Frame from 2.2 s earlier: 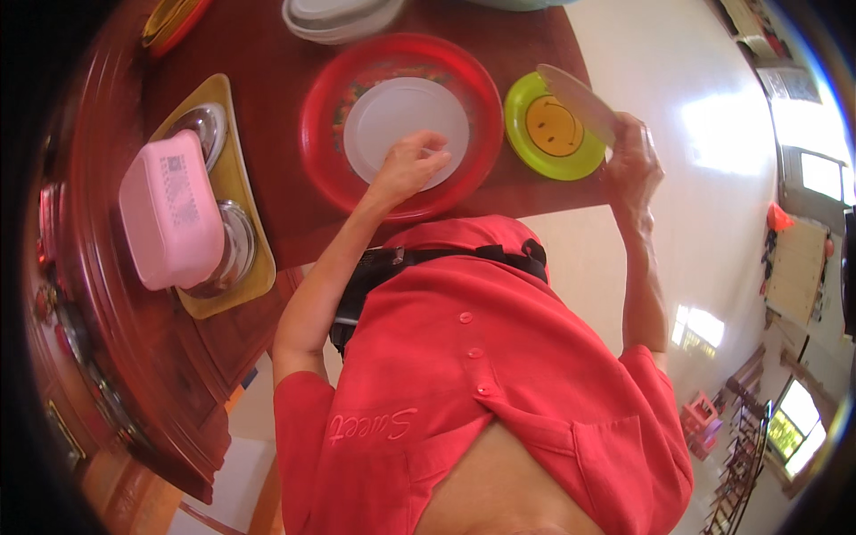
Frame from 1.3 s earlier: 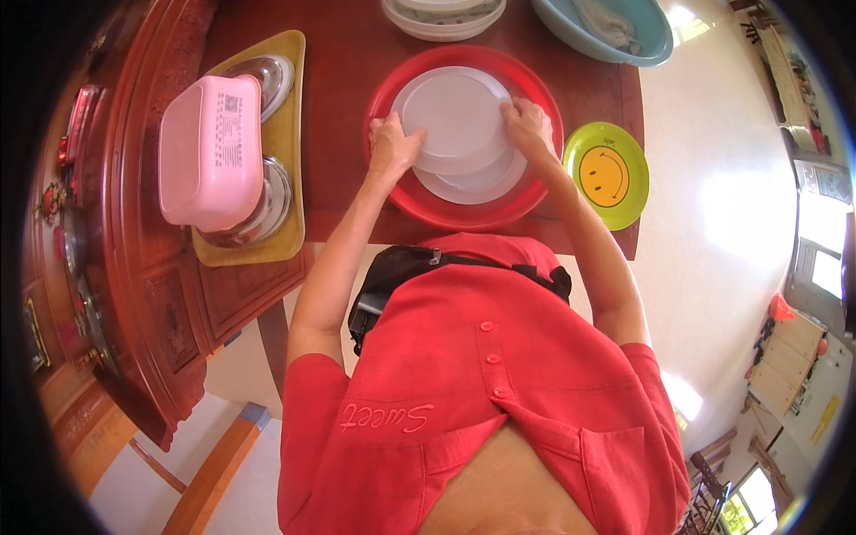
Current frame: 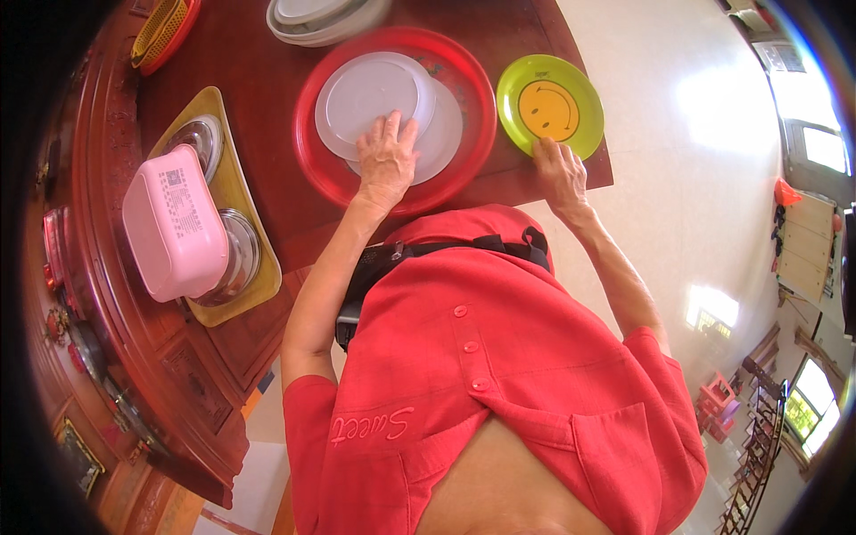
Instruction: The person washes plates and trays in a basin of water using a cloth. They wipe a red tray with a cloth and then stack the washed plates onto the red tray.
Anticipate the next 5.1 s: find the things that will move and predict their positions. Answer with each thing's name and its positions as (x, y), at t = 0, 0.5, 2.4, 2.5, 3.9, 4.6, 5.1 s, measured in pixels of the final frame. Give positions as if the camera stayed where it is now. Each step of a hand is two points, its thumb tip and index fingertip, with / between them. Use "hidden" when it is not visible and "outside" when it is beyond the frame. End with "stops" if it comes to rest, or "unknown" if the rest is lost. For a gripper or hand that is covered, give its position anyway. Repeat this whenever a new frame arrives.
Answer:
green smiley plate with white underside: (550, 108) (564, 104) (401, 113) stops
green smiley plate with white underside: hidden (540, 123) (550, 107) (550, 107) (389, 143) (375, 142) (361, 161)
left hand: (413, 155)/(414, 122) (410, 150)/(410, 121) (396, 156)/(356, 156) (396, 155)/(356, 155) (332, 166)/(327, 159) (369, 181)/(343, 155) (377, 168)/(356, 140)
right hand: (542, 159)/(542, 146) (586, 145)/(580, 132) (522, 156)/(532, 142) (522, 155)/(532, 142) (457, 97)/(451, 105) (431, 105)/(447, 112) (527, 159)/(539, 146)

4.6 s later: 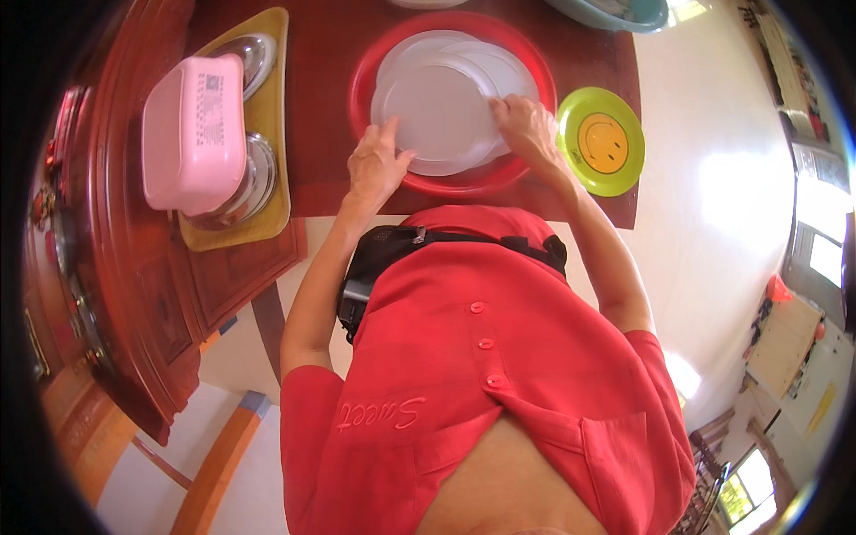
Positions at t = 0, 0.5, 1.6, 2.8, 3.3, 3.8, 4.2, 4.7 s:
green smiley plate with white underside: (437, 115) (421, 128) stops
green smiley plate with white underside: (602, 142) (602, 142) (563, 87) (453, 69) (442, 61) stops
round white lid: hidden hidden hidden outside outside outside (424, 32) (470, 69)
left hand: (410, 152)/(393, 118) (423, 142)/(413, 108) (443, 118)/(432, 100) (423, 92)/(399, 80) (405, 106)/(392, 97) (383, 128)/(383, 123) (387, 130)/(384, 122) (420, 133)/(414, 117)
right hand: (496, 101)/(505, 113) (565, 182)/(581, 173) (631, 123)/(624, 128) (505, 19)/(505, 16) outside outside (474, 67)/(464, 49) (494, 134)/(497, 127)

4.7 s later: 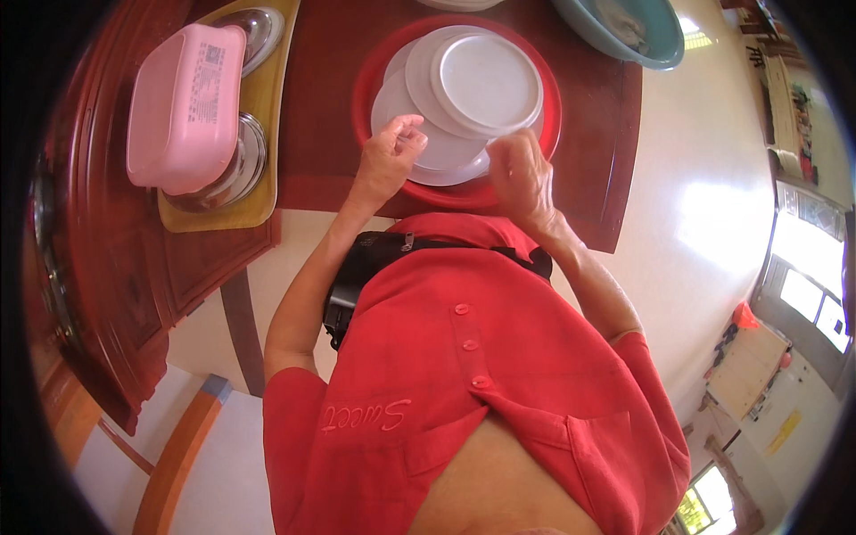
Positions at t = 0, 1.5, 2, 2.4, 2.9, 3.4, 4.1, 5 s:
round white lid: (487, 82) (483, 134) stops
white lid with side tabs: outside outside outside outside outside outside (408, 62) (425, 71)
left hand: (422, 137)/(418, 119) (437, 152)/(425, 163) (430, 151)/(414, 165) (415, 144)/(413, 157) (409, 148)/(412, 155) (402, 137)/(405, 144) (392, 135)/(365, 107) (398, 136)/(385, 99)
right hand: (499, 150)/(504, 145) (531, 129)/(538, 110) (517, 63)/(520, 48) outside outside outside (451, 64)/(432, 51) (484, 84)/(456, 74)

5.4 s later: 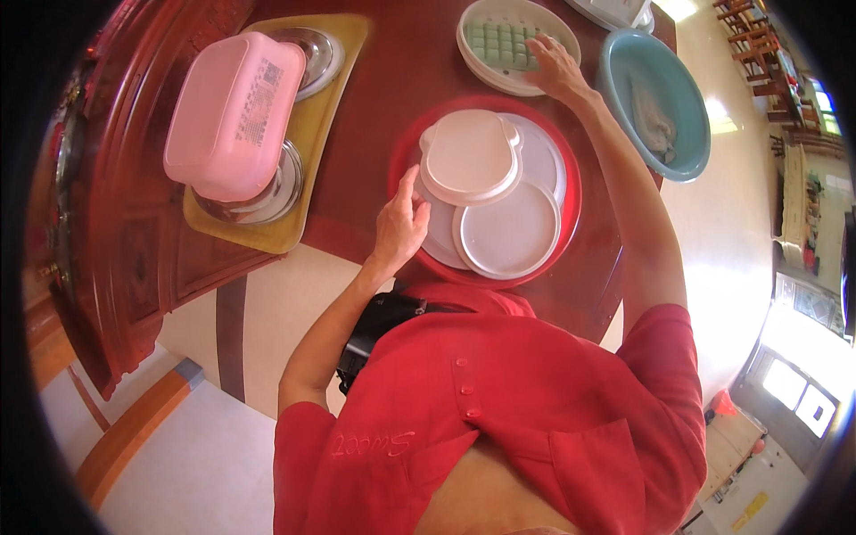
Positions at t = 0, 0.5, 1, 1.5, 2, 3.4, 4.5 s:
green ice cube tray: (508, 44) (516, 44) (503, 92) (458, 228) (440, 214) (449, 218) (449, 218)
white perforated steamer basket: (518, 47) (518, 47) (518, 47) (518, 47) (518, 47) (518, 43) (560, 201)
left hand: (425, 205)/(416, 168) (419, 203)/(412, 175) (414, 192)/(411, 178) (410, 194)/(409, 182) (407, 195)/(397, 172) (385, 186)/(378, 178) (503, 202)/(486, 165)
right hand: (531, 70)/(527, 42) (535, 76)/(516, 24) (530, 116)/(538, 47) (469, 251)/(487, 194) (434, 244)/(444, 197) (531, 88)/(528, 80) (622, 252)/(612, 230)

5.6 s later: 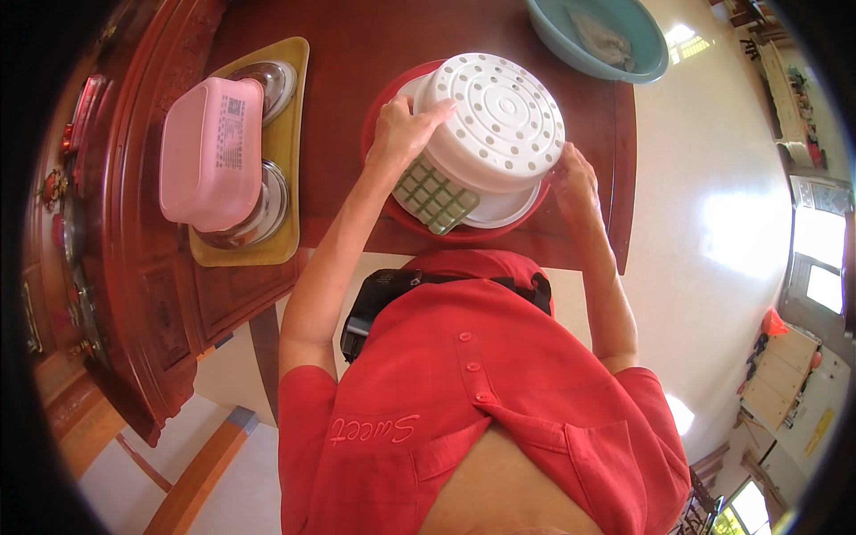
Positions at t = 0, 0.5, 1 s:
left hand: (453, 103)/(426, 113) (454, 91)/(414, 92) (375, 145)/(357, 139)
right hand: (569, 145)/(550, 139) (561, 133)/(548, 138) (573, 128)/(557, 131)

